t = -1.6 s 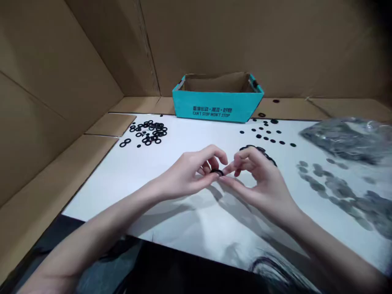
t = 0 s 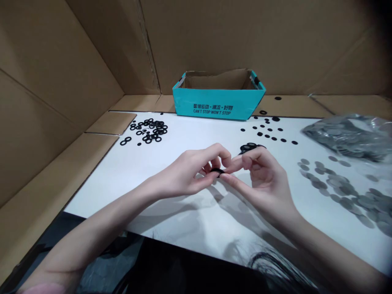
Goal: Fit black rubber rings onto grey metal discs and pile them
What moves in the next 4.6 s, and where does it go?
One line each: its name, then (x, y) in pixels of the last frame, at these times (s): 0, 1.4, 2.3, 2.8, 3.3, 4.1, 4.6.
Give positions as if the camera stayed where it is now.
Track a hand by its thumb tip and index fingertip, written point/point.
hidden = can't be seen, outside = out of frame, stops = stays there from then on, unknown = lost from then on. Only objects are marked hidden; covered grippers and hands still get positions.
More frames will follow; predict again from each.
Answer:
black rubber ring with grey disc: (217, 171) (222, 170) (224, 172) (220, 169) (257, 156) hidden hidden
left hand: (216, 176)/(223, 172) (225, 178)/(230, 159) (234, 188)/(237, 157) (227, 176)/(238, 163) (181, 140)/(181, 130) (153, 133)/(156, 129) (157, 132)/(159, 128)
right hand: (223, 171)/(243, 172) (222, 168)/(242, 166) (225, 170)/(233, 168) (218, 172)/(232, 161) (256, 155)/(257, 145) (339, 188)/(336, 185) (335, 177)/(338, 176)

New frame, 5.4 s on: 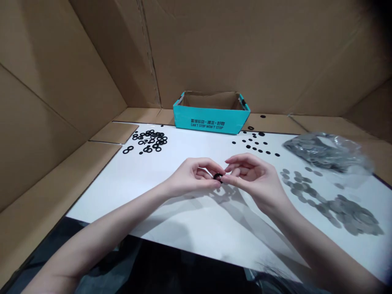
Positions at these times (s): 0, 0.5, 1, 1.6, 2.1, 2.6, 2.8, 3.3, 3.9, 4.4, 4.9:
black rubber ring: (218, 177) (217, 176) (216, 176) (216, 176) (217, 178) (217, 179) (217, 181) (217, 181) (216, 181) (214, 183) (212, 184)
grey metal disc: (225, 174) (220, 174) (216, 177) (216, 177) (217, 179) (217, 179) (217, 182) (217, 181) (216, 183) (214, 184) (212, 186)
left hand: (222, 188)/(224, 178) (223, 182)/(221, 174) (221, 179)/(219, 169) (220, 176)/(217, 166) (222, 179)/(214, 169) (219, 178)/(212, 171) (220, 180)/(215, 173) (220, 181)/(214, 175) (219, 184)/(219, 178) (215, 187)/(219, 179) (212, 188)/(220, 181)
right hand: (217, 180)/(227, 166) (215, 174)/(223, 166) (219, 178)/(222, 171) (218, 179)/(226, 169) (220, 183)/(230, 172) (221, 184)/(231, 177) (220, 184)/(230, 177) (220, 184)/(230, 178) (218, 184)/(228, 176) (217, 185)/(224, 176) (218, 185)/(225, 180)

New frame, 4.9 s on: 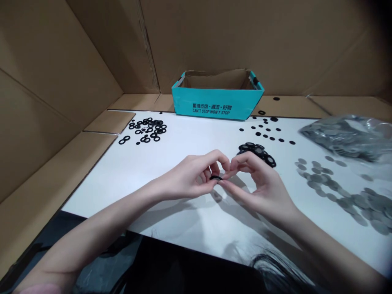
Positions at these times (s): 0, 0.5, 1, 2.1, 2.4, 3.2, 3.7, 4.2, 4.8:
black rubber ring: (216, 178) (218, 176) (216, 177) (223, 175) (223, 169) (226, 173) (222, 170) (221, 174) hidden
grey metal disc: (216, 180) (218, 176) (216, 177) (223, 175) (223, 170) (226, 173) (222, 170) hidden hidden
left hand: (216, 183)/(225, 174) (218, 183)/(224, 173) (214, 182)/(225, 171) (228, 184)/(232, 164) (226, 177)/(224, 159) (233, 186)/(236, 160) (229, 182)/(233, 154) (225, 177)/(241, 164) (153, 126)/(156, 120)
right hand: (222, 179)/(231, 173) (222, 176)/(235, 174) (223, 177)/(235, 173) (226, 172)/(235, 163) (225, 170)/(237, 162) (227, 169)/(235, 163) (230, 160)/(233, 158) (221, 171)/(233, 158) (306, 149)/(309, 141)

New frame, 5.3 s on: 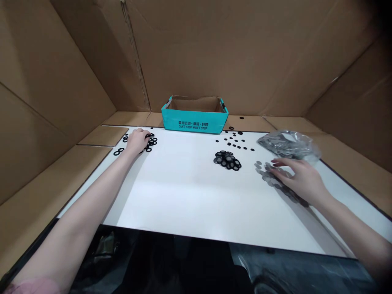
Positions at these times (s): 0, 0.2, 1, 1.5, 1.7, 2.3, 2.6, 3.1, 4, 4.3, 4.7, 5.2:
black rubber ring: hidden hidden (138, 133) (151, 132) (171, 140) (203, 169) (203, 170) (201, 167) (200, 172) stops
grey metal disc: hidden (265, 170) (264, 172) (269, 163) (253, 158) (204, 167) (203, 168) (201, 168) (200, 172) stops
left hand: (148, 138)/(150, 135) (151, 137)/(151, 137) (143, 135)/(143, 132) (150, 132)/(151, 131) (171, 140)/(171, 133) (205, 174)/(207, 161) (204, 171)/(206, 161) (202, 167)/(199, 157) (203, 173)/(197, 163) (201, 171)/(197, 165) (199, 172)/(198, 168) (196, 172)/(199, 170)
right hand: (272, 170)/(272, 166) (270, 171)/(266, 169) (267, 174)/(264, 172) (268, 163)/(272, 160) (250, 159)/(257, 154) (203, 166)/(210, 162) (204, 167)/(208, 164) (203, 171)/(209, 163) (202, 175)/(212, 169) (203, 176)/(213, 170) (202, 175)/(214, 171) (206, 177)/(215, 175)

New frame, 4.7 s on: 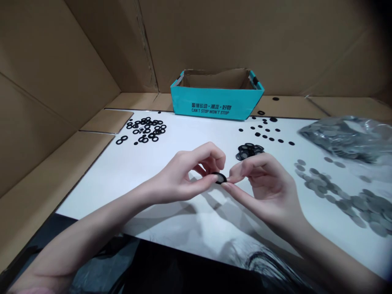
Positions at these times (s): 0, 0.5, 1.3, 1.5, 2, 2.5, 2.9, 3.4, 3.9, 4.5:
left hand: (218, 179)/(217, 173) (214, 178)/(221, 178) (215, 181)/(227, 179) (218, 181)/(220, 173) (217, 181)/(225, 178) (217, 180)/(226, 175) (212, 183)/(226, 178) (215, 187)/(231, 181) (214, 183)/(229, 175) (236, 194)/(235, 168)
right hand: (223, 182)/(242, 180) (229, 186)/(247, 188) (225, 182)/(241, 175) (227, 183)/(252, 180) (226, 182)/(246, 179) (223, 179)/(240, 173) (222, 182)/(237, 178) (227, 184)/(249, 185) (226, 182)/(249, 184) (225, 174)/(237, 172)

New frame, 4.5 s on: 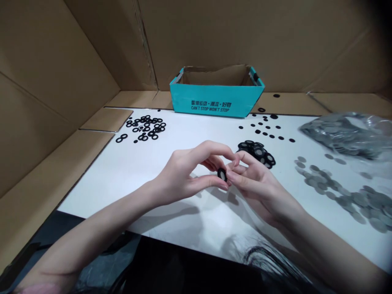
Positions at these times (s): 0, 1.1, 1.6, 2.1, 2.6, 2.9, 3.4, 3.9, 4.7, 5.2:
black rubber ring: (222, 175) (247, 149) hidden hidden hidden hidden hidden hidden hidden hidden
grey metal disc: (222, 175) (247, 149) hidden hidden hidden hidden hidden hidden hidden hidden
black rubber ring: hidden hidden hidden (146, 125) (154, 119) (172, 128) (210, 162) (215, 165) (214, 166) (216, 172)
grey metal disc: hidden hidden hidden (328, 177) (317, 173) (326, 159) (222, 158) (217, 167) (215, 167) (216, 173)
left hand: (235, 190)/(235, 165) (177, 132)/(176, 121) (148, 133)/(151, 132) (146, 131)/(147, 126) (154, 121)/(156, 117) (177, 129)/(176, 125) (213, 168)/(210, 153) (222, 172)/(222, 158) (220, 169)/(215, 152) (221, 173)/(212, 158)
right hand: (224, 171)/(237, 169) (248, 153)/(251, 148) (311, 151)/(308, 144) (336, 181)/(325, 177) (319, 175)/(321, 171) (325, 163)/(332, 158) (217, 160)/(224, 154) (217, 166)/(219, 158) (218, 169)/(222, 159) (221, 175)/(228, 168)

